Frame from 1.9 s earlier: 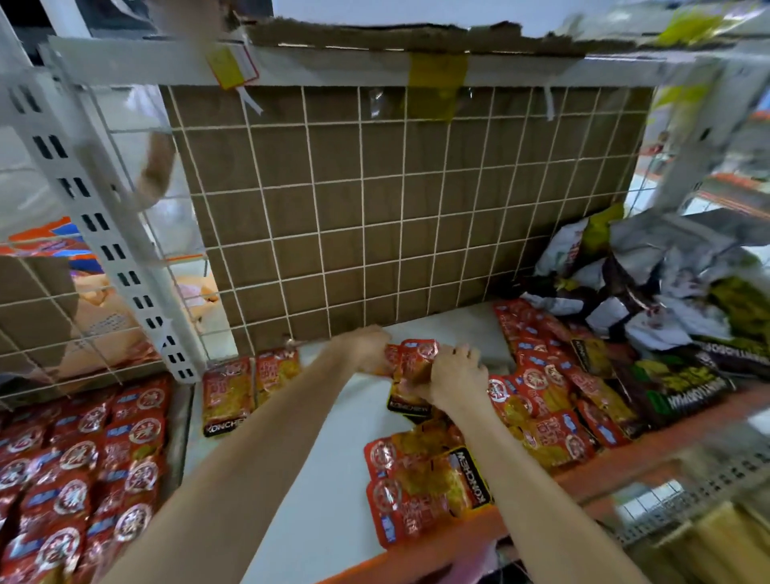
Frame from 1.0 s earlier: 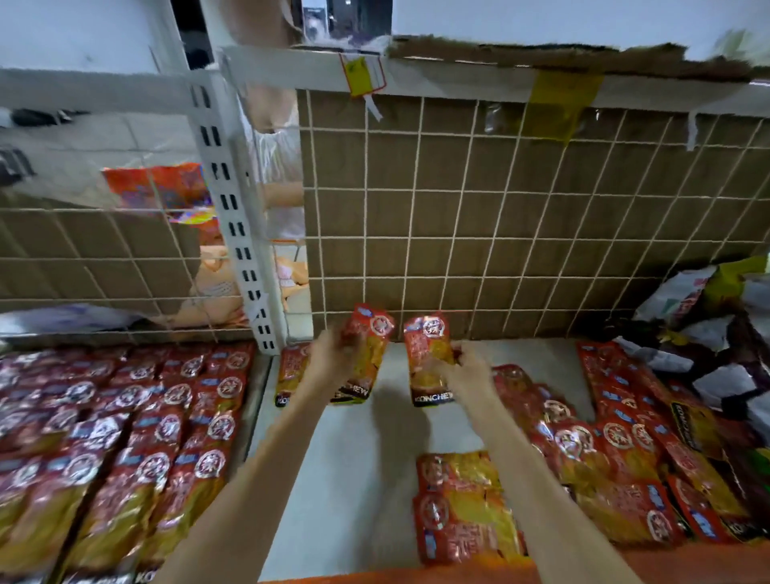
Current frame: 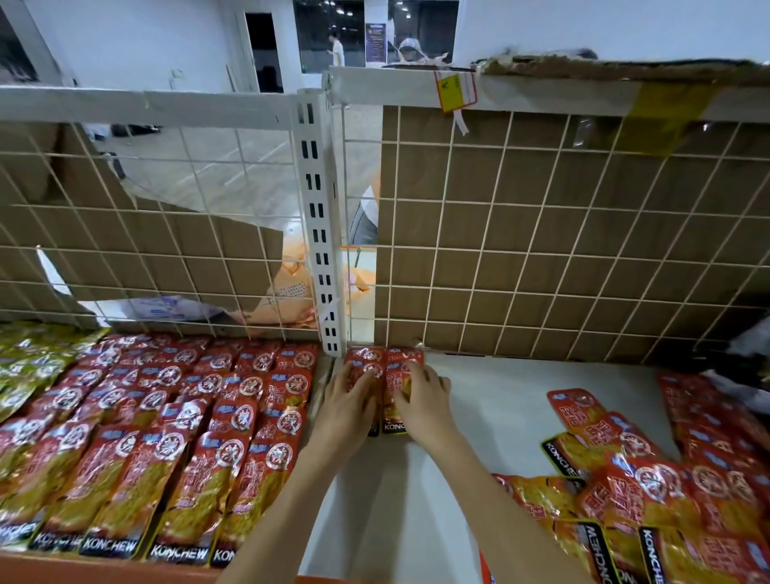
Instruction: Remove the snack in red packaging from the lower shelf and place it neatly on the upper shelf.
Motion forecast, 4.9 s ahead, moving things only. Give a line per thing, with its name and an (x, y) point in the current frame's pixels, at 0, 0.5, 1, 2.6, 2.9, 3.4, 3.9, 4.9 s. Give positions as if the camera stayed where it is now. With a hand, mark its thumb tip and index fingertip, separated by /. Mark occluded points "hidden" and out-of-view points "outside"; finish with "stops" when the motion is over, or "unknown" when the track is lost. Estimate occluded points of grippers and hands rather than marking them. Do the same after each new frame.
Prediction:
red Konchew snack packet: (399, 388) (399, 383) (397, 382) (402, 369) stops
red Konchew snack packet: hidden hidden hidden (613, 410) (524, 390) (355, 392) (358, 404) (357, 413)
red Konchew snack packet: hidden hidden hidden (670, 487) (625, 434) (399, 395) (398, 412) (398, 419)
left hand: (372, 390)/(373, 361) (373, 382)/(367, 357) (373, 382)/(369, 370) (614, 417)/(596, 396) (526, 391)/(518, 380) (355, 385)/(338, 373) (353, 401)/(332, 382) (369, 413)/(358, 377)
right hand: (397, 384)/(406, 357) (395, 378)/(411, 356) (394, 378)/(408, 361) (666, 472)/(702, 466) (615, 421)/(648, 425) (391, 386)/(417, 370) (394, 401)/(422, 372) (391, 404)/(403, 380)

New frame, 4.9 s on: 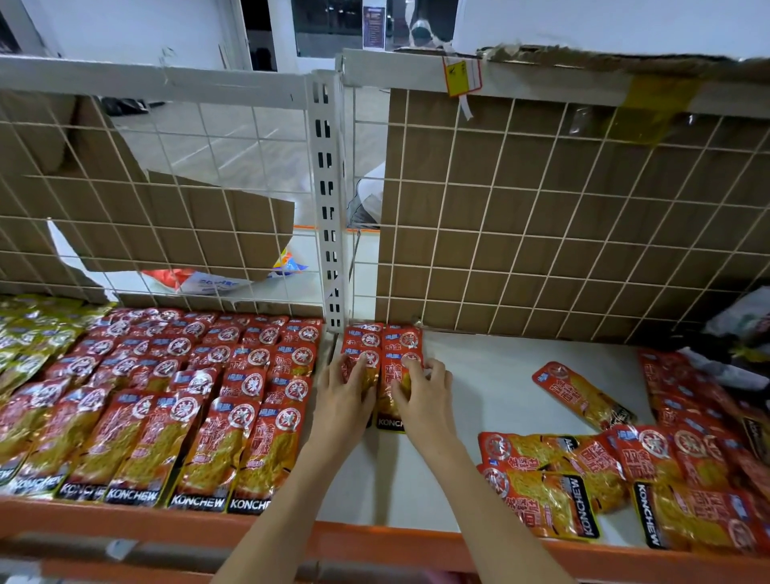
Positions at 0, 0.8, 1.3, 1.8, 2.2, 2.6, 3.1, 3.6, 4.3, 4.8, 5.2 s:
red Konchew snack packet: (582, 395) (582, 395) (591, 395) (581, 385) (573, 383) (574, 365) (481, 327) (347, 381) (359, 406) stops
red Konchew snack packet: hidden hidden hidden (733, 404) (740, 402) (735, 374) (625, 325) (422, 391) (395, 415) stops
left hand: (372, 383)/(361, 350) (529, 404)/(526, 376) (598, 400)/(570, 400) (595, 382)/(559, 354) (600, 379)/(562, 377) (585, 366)/(565, 355) (481, 322)/(471, 309) (342, 379)/(337, 358) (344, 412)/(325, 375) (371, 430)/(368, 384) (368, 430)/(365, 387)
right hand: (392, 375)/(404, 353) (575, 430)/(577, 418) (707, 417)/(719, 412) (699, 396)/(714, 393) (695, 406)/(712, 384) (699, 363)/(709, 340) (613, 302)/(618, 299) (432, 379)/(435, 368) (405, 395)/(412, 379) (387, 424)/(401, 380) (388, 426)/(404, 384)

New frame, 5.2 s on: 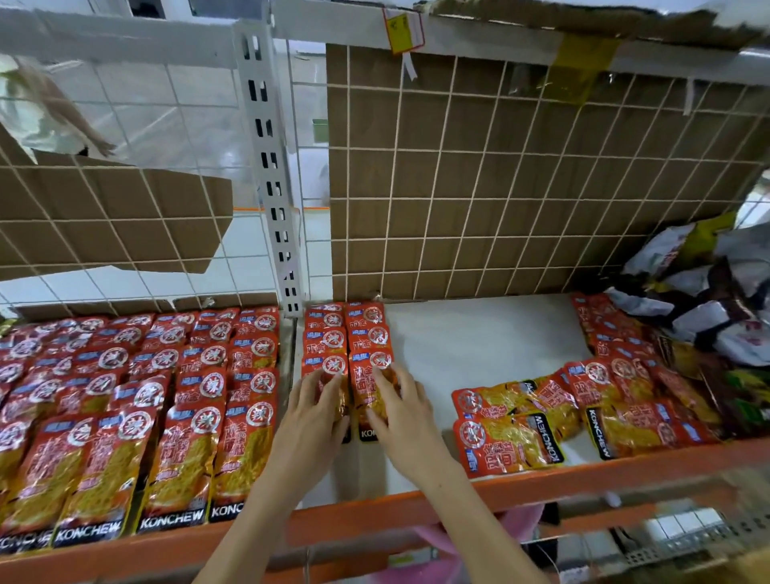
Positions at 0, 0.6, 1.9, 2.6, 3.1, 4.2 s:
red Konchew snack packet: (372, 391) (385, 382) stops
red Konchew snack packet: (508, 443) (508, 443) (482, 396) (520, 373) (364, 388) (330, 432)
red Konchew snack packet: (496, 400) (496, 400) (515, 388) (570, 388) (446, 372) (378, 428)
left hand: (345, 409)/(337, 367) (410, 396)/(399, 366) (510, 380)/(474, 359) (525, 373)/(505, 344) (364, 381)/(357, 371) (345, 457)/(327, 410)
right hand: (365, 402)/(375, 359) (475, 389)/(476, 374) (548, 389)/(574, 393) (567, 385)/(589, 374) (445, 376)/(454, 358) (366, 442)/(372, 390)

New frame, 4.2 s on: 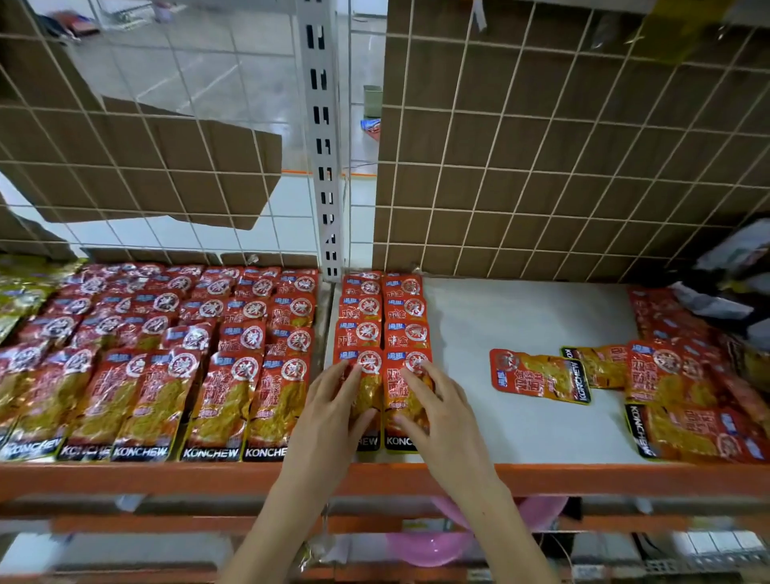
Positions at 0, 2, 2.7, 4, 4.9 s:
red Konchew snack packet: hidden (659, 368) (407, 349) (359, 398) (360, 397)
red Konchew snack packet: hidden (714, 394) (503, 359) (409, 404) (408, 404)
left hand: (371, 420)/(357, 374) (673, 364)/(647, 343) (429, 331)/(399, 313) (359, 390)/(333, 358) (359, 399)/(355, 349)
right hand: (393, 409)/(403, 360) (699, 398)/(757, 362) (503, 357)/(507, 345) (411, 397)/(426, 375) (409, 400)/(433, 358)

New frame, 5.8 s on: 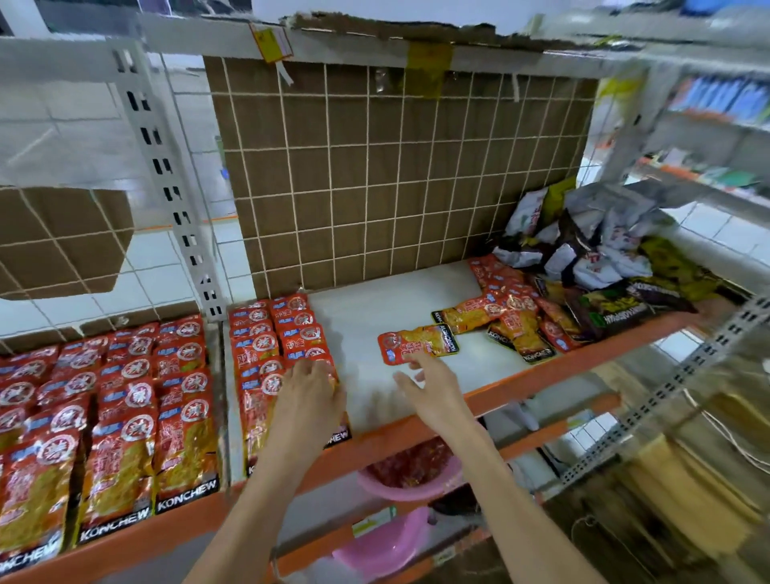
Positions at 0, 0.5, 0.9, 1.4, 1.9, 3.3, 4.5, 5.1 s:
red Konchew snack packet: (417, 343) (434, 333) (439, 329) (413, 316) (346, 302) (346, 292) stops
red Konchew snack packet: (469, 314) (467, 309) (454, 300) (442, 285) (370, 295) (380, 284) stops
red Konchew snack packet: hidden hidden hidden hidden hidden hidden (519, 301) (354, 304)
red Konchew snack packet: hidden hidden hidden hidden hidden hidden (559, 312) (412, 290)
left hand: (338, 378)/(327, 364) (436, 337)/(399, 334) (438, 325)/(402, 317) (412, 321)/(383, 293) (341, 302)/(323, 285) (470, 288)/(456, 280) (528, 298)/(511, 288) (345, 298)/(335, 299)
right hand: (397, 371)/(403, 353) (473, 313)/(493, 317) (453, 301)/(479, 293) (439, 291)/(454, 276) (372, 298)/(368, 283) (508, 290)/(503, 288) (546, 324)/(562, 322) (411, 296)/(410, 293)

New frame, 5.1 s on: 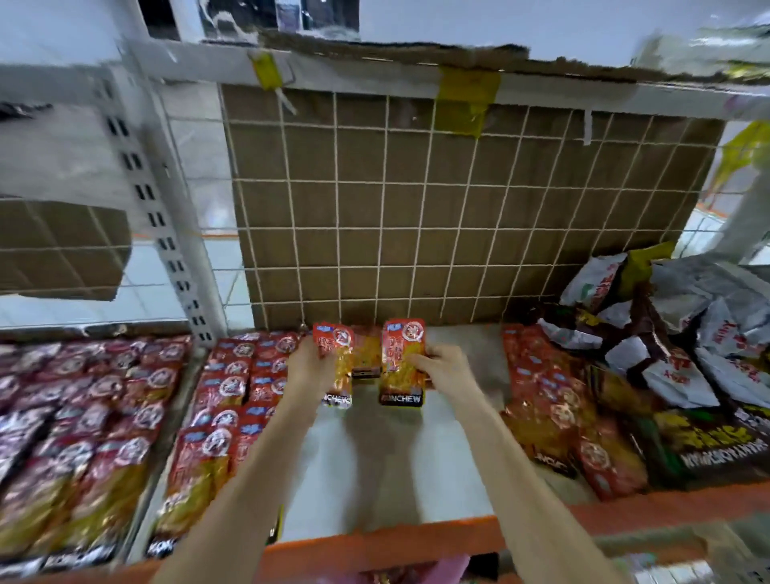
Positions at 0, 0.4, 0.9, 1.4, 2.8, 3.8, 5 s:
red Konchew snack packet: (403, 361) (364, 367) (356, 364) (357, 361) (367, 359) stops
red Konchew snack packet: hidden (529, 426) (529, 426) (529, 426) (548, 414) (467, 390) (323, 381)
red Konchew snack packet: (611, 460) (611, 460) (611, 460) (611, 460) (600, 455) (558, 409) (363, 387)
left hand: (331, 351)/(325, 348) (318, 361)/(301, 333) (327, 374)/(321, 339) (333, 367)/(322, 332) (539, 416)/(525, 377) (476, 379)/(468, 369) (328, 370)/(310, 340)
right hand: (410, 363)/(408, 360) (371, 360)/(384, 348) (368, 359)/(368, 334) (366, 356)/(367, 331) (641, 476)/(612, 445) (549, 405)/(566, 385) (369, 383)/(380, 353)

